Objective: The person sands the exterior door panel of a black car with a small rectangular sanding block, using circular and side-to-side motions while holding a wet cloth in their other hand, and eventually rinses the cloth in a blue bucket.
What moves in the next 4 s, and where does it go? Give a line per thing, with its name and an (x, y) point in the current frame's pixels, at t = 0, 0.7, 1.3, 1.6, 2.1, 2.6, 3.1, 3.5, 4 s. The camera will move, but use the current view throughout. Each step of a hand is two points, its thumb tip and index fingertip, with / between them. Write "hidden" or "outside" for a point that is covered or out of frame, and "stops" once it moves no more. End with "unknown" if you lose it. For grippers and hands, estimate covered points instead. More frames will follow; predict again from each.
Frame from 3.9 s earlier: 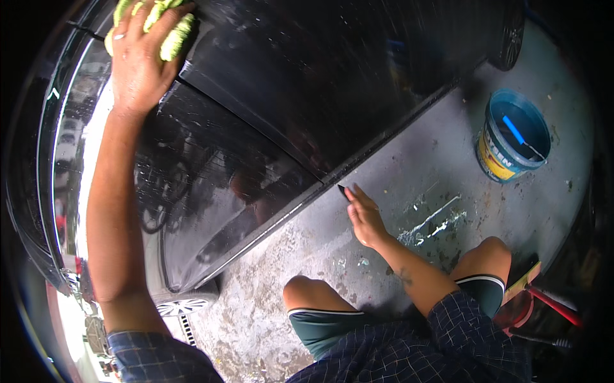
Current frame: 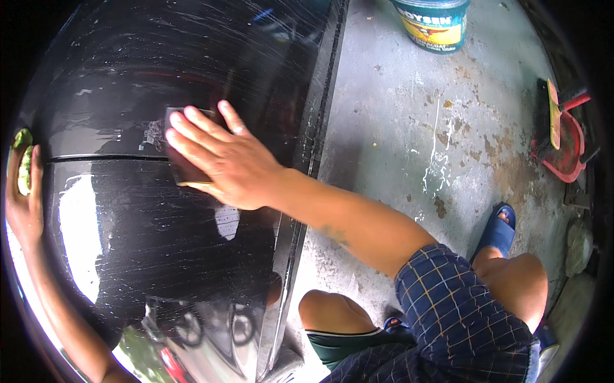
yellow-green cloth: (24, 159) (25, 151) hidden hidden (22, 157) (24, 156) hidden hidden (31, 126)
dark rectangular sanding block: (190, 146) (176, 122) (171, 154) (206, 163) (164, 161) (197, 170) (281, 172) (230, 173) (267, 161)
right hand: (208, 192)/(185, 136) (170, 160)/(161, 96) (195, 189)/(172, 135) (226, 197)/(197, 150) (190, 200)/(155, 155) (208, 209)/(185, 155) (274, 189)/(277, 151) (220, 200)/(221, 153) (236, 187)/(246, 145)

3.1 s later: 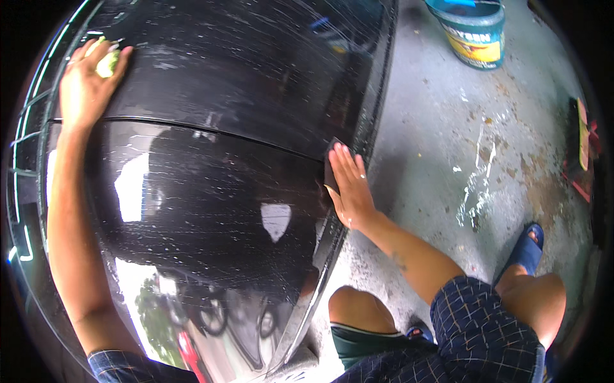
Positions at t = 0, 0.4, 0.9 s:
yellow-green cloth: (105, 59) (107, 64) (98, 92)
dark rectangular sanding block: (333, 169) (288, 163) (322, 156)
left hand: (121, 53)/(108, 48) (120, 55)/(108, 50) (102, 102)/(102, 71)
right hand: (324, 184)/(331, 149) (275, 186)/(283, 144) (291, 176)/(304, 140)

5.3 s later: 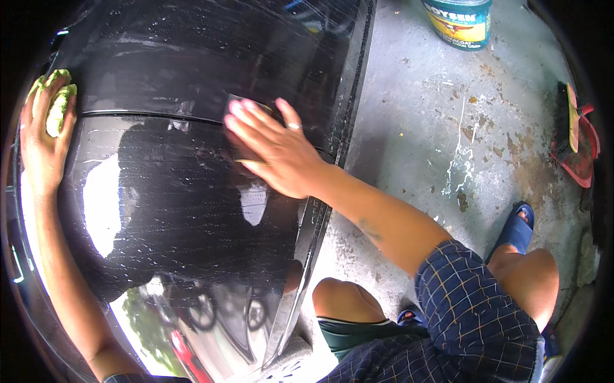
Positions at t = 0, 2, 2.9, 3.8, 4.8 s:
dark rectangular sanding block: (248, 129) (325, 137) (286, 107) (238, 97) (124, 101)
right hand: (255, 161)/(249, 114) (316, 143)/(335, 114) (269, 142)/(260, 89) (222, 130)/(217, 75) (140, 139)/(125, 85)

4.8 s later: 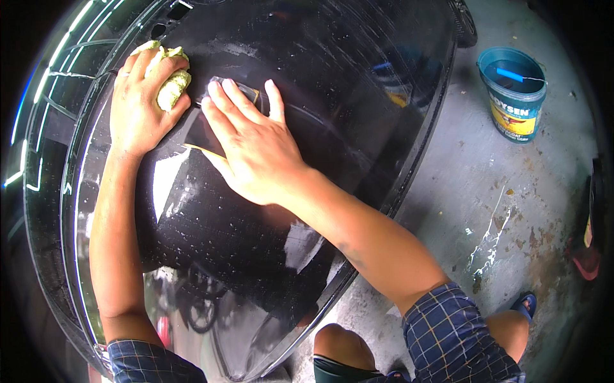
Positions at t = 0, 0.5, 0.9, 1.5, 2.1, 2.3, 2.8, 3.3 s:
yellow-green cloth: (168, 77) (198, 35) (168, 69) (176, 57) (176, 62) (179, 57) (178, 61) (175, 65)
dark rectangular sanding block: (219, 117) (233, 131) (226, 113) (310, 160) (223, 82) (318, 139) (287, 119) (236, 85)
left hand: (174, 94)/(180, 60) (211, 42)/(201, 32) (180, 75)/(176, 56) (186, 69)/(183, 43) (186, 76)/(183, 48) (187, 73)/(183, 46) (187, 71)/(185, 43) (184, 75)/(180, 49)
right hand: (223, 156)/(225, 103) (234, 168)/(234, 115) (226, 155)/(228, 105) (292, 190)/(294, 141) (224, 124)/(228, 78) (290, 162)/(297, 115) (272, 139)/(277, 93) (247, 129)/(236, 76)

